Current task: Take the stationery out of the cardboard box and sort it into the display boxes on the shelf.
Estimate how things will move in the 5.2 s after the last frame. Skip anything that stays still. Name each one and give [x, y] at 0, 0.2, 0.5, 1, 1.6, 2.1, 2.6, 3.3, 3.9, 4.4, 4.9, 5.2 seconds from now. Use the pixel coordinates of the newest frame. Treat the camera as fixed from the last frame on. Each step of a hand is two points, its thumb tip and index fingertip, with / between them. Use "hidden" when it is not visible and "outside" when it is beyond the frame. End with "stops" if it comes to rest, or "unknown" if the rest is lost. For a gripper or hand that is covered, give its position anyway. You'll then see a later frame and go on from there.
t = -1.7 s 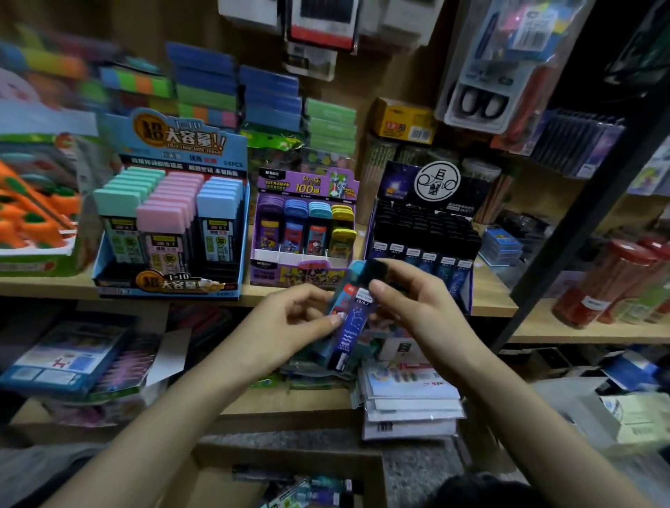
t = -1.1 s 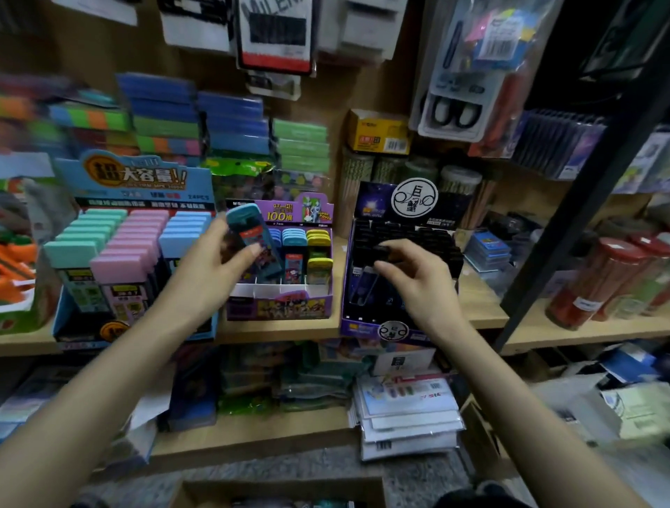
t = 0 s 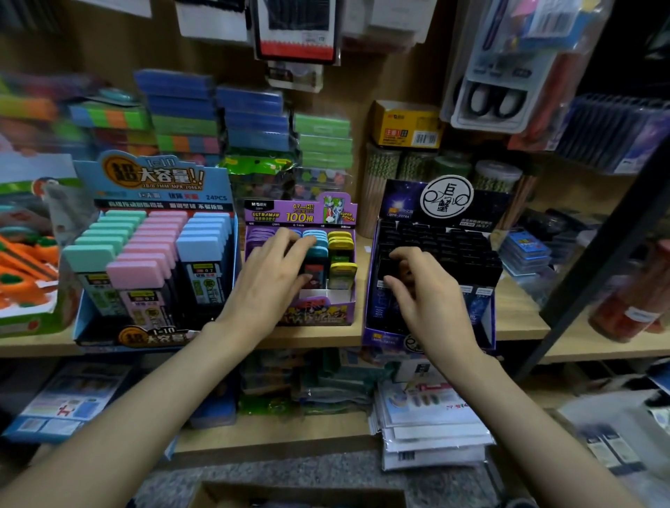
dark blue lead case with black cap: [386, 283] [385, 284] [382, 297] stops
large mint-capped lead case: hidden hidden hidden outside outside outside outside outside outside outside [340, 488] [236, 364]
green lead case with black cap: hidden hidden hidden outside outside outside outside outside outside outside [293, 481] [183, 432]
blue Ultraman lead case: hidden hidden hidden outside outside outside outside outside outside outside [293, 471] [156, 400]
dark red lead case with black cap: hidden hidden hidden hidden hidden outside outside outside outside outside [276, 440] [152, 372]
left hand: [300, 281]/[307, 242] [296, 272]/[302, 240] [298, 282]/[301, 253] outside outside outside outside outside outside outside [301, 463]/[303, 449] [172, 395]/[188, 371]
right hand: [385, 276]/[389, 253] [387, 277]/[390, 255] [404, 281]/[405, 253] outside outside outside outside outside outside outside [351, 451]/[344, 450] [259, 329]/[253, 333]

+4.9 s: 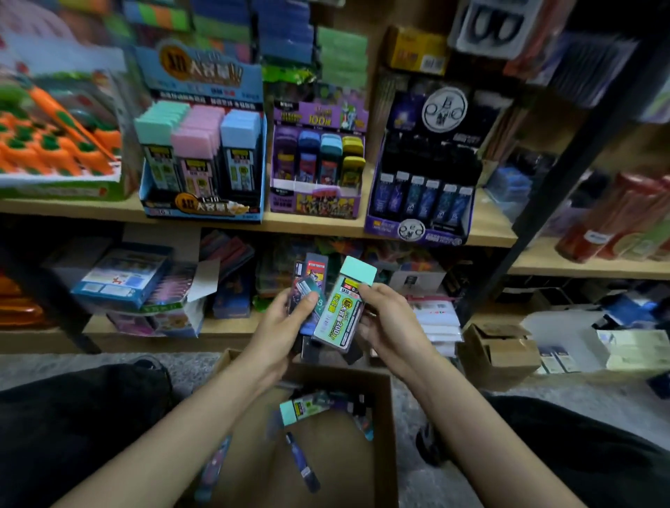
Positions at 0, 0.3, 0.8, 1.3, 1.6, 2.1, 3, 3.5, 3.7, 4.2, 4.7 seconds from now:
large mint-capped lead case: [344, 304] [278, 198] [129, 98] [142, 152] [150, 163] [158, 157] stops
green lead case with black cap: [312, 296] [242, 244] [116, 218] [91, 210] [98, 207] [162, 171] [406, 182] [405, 187] stops
blue Ultraman lead case: [313, 285] [225, 215] [74, 192] [44, 183] [48, 179] [128, 151] [324, 181] stops
dark red lead case with black cap: [297, 281] [213, 213] [67, 203] [42, 197] [44, 193] [120, 164] [303, 190] stops
left hand: [315, 296]/[317, 290] [229, 226]/[236, 221] [86, 201]/[107, 201] [64, 194]/[87, 193] [70, 187]/[88, 187] [148, 163]/[161, 160] [328, 198]/[325, 188] [329, 203]/[327, 190] [325, 201]/[323, 190] [328, 201]/[327, 189] [330, 203]/[329, 190]
right hand: [353, 288]/[347, 288] [293, 185]/[289, 185] [150, 92]/[152, 58] [150, 143]/[143, 120] [155, 133]/[156, 126] [196, 185]/[196, 192] [415, 167]/[424, 154] [408, 165]/[414, 152] [407, 164]/[412, 151] stops

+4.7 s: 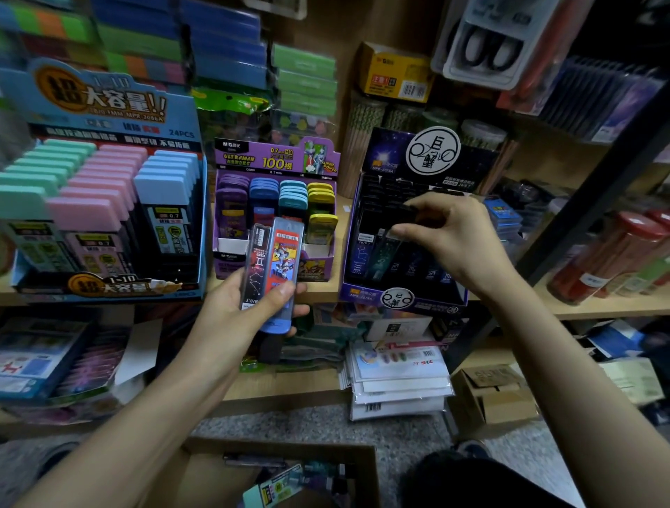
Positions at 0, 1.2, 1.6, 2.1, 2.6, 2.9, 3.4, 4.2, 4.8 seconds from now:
blue Ultraman lead case: [282, 272] [326, 273] [247, 330] [208, 352] [257, 198] [260, 221] [261, 225] [259, 205] [262, 220]
dark red lead case with black cap: [255, 270] [248, 276] [164, 262] [153, 278] [119, 266] [134, 266] [150, 269] [156, 269] [232, 278]
light blue lead case with black cap: hidden [273, 296] [193, 270] [180, 286] [148, 293] [160, 294] [175, 296] [180, 296] [249, 312]
left hand: [290, 286]/[289, 262] [290, 296]/[287, 266] [203, 262]/[202, 254] [191, 295]/[200, 269] [143, 268]/[152, 250] [160, 269]/[165, 251] [177, 273]/[181, 253] [181, 274]/[186, 256] [254, 297]/[269, 276]
right hand: [388, 227]/[394, 209] [348, 250]/[355, 253] [244, 345]/[238, 316] [210, 284]/[205, 285] [274, 173]/[275, 166] [269, 201]/[278, 188] [271, 196]/[282, 184] [262, 184]/[277, 169] [255, 275]/[251, 275]

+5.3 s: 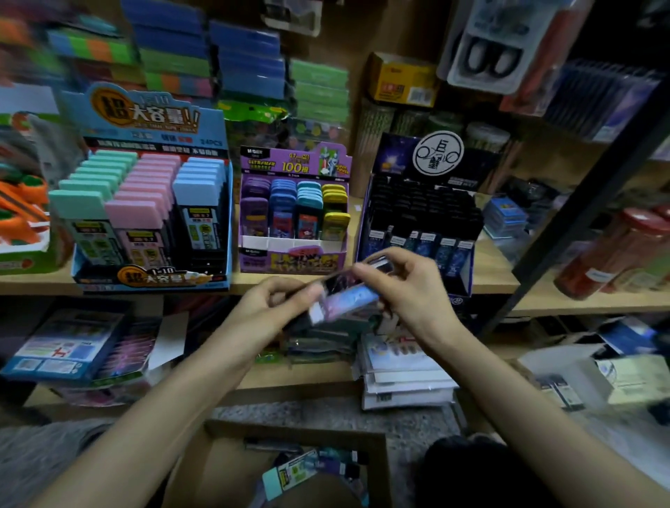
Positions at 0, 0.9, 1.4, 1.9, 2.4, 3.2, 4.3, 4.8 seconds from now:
dark red lead case with black cap: [340, 283] [361, 322] [440, 235] [413, 255] [406, 257] stops
light blue lead case with black cap: [341, 304] [338, 316] [321, 293] [327, 304] [360, 311] [450, 244] [423, 259] [423, 259]
left hand: [320, 290]/[313, 287] [356, 310]/[366, 292] [341, 285]/[344, 274] [348, 298]/[348, 287] [387, 306]/[388, 291] [394, 254]/[409, 216] [325, 371]/[332, 355] [268, 496]/[266, 477]
right hand: [353, 266]/[362, 277] [348, 288]/[345, 282] [448, 215]/[455, 201] [417, 231]/[422, 215] [430, 234]/[422, 227] [474, 217]/[480, 203] [375, 361]/[371, 357] [344, 488]/[345, 463]

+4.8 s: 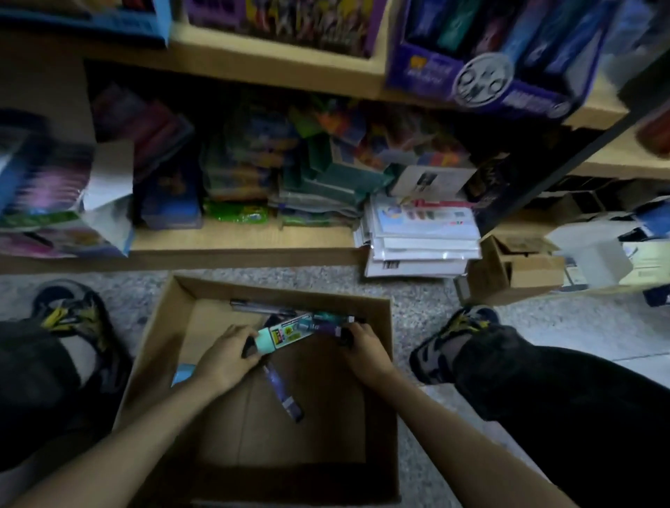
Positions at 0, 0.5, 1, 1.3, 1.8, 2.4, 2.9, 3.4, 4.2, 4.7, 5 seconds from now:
large mint-capped lead case: [285, 333] [289, 342] [288, 365] [291, 366] [291, 347] stops
green lead case with black cap: [337, 318] [325, 333] [309, 353] [307, 340] [313, 345] [299, 354] [400, 284] [593, 98] [589, 16] [577, 24] [585, 14]
purple lead case with black cap: [328, 328] [322, 343] [316, 357] [307, 354] [300, 345] [287, 331] [297, 295] [393, 130] [421, 42] [429, 31] outside
blue Ultraman lead case: [269, 369] [272, 354] [274, 345] [279, 346] [246, 345] [253, 333] [205, 233] hidden hidden hidden hidden
smoky gray lead case with black cap: hidden hidden hidden [269, 388] [250, 386] [244, 356] [231, 300] [274, 125] [298, 57] [294, 57] [289, 46]
teal cartoon lead case: hidden hidden hidden hidden [318, 383] [317, 370] [316, 358] stops
left hand: [261, 351]/[257, 335] [273, 361]/[276, 341] [289, 380]/[252, 353] [291, 378]/[277, 372] [257, 360]/[256, 362] [286, 338]/[280, 334] [276, 236]/[267, 238] [376, 2]/[357, 28] outside outside outside
right hand: [342, 347]/[343, 326] [320, 362]/[327, 327] [316, 361]/[337, 329] [307, 367]/[322, 352] [320, 363]/[324, 359] [289, 359]/[277, 364] [405, 283]/[392, 258] outside/[592, 81] outside outside/[616, 41] [416, 86]/[425, 46]

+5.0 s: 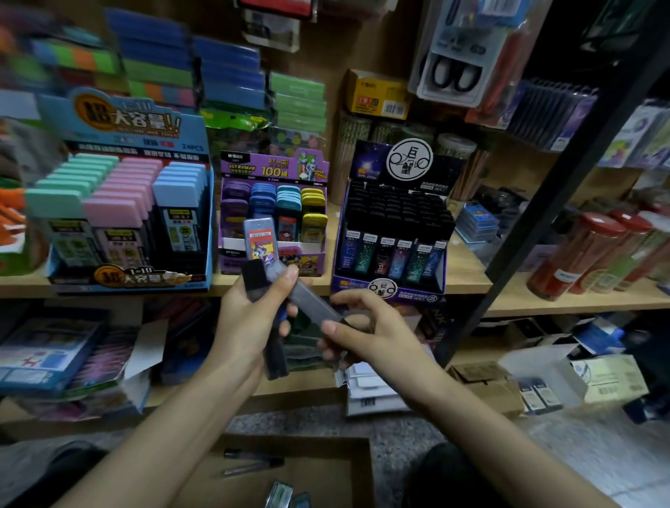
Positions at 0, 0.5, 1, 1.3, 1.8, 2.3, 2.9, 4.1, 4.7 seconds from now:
purple lead case with black cap: [309, 302] [344, 296] [385, 295] [487, 224] [448, 257] [435, 267] [425, 270] hidden hidden
blue Ultraman lead case: [262, 249] [301, 256] [341, 290] [327, 293] [325, 297] [322, 296] [296, 284] [264, 197] [259, 214]
smoky gray lead case with black cap: [266, 319] [279, 309] [304, 351] [301, 350] [294, 355] [293, 352] [230, 357] [158, 317] [175, 304]
left hand: [294, 265]/[288, 271] [330, 301]/[315, 271] [358, 323]/[346, 320] [340, 310]/[340, 308] [335, 317]/[333, 314] [333, 312]/[332, 311] [279, 312]/[281, 303] [169, 263]/[170, 270] [178, 265]/[185, 262]
right hand: [322, 326]/[326, 306] [367, 290]/[360, 290] [395, 278]/[394, 284] [509, 208]/[508, 201] [450, 248]/[444, 237] [441, 239]/[458, 232] [303, 257]/[308, 258] [273, 171]/[271, 163] [264, 193]/[266, 180]

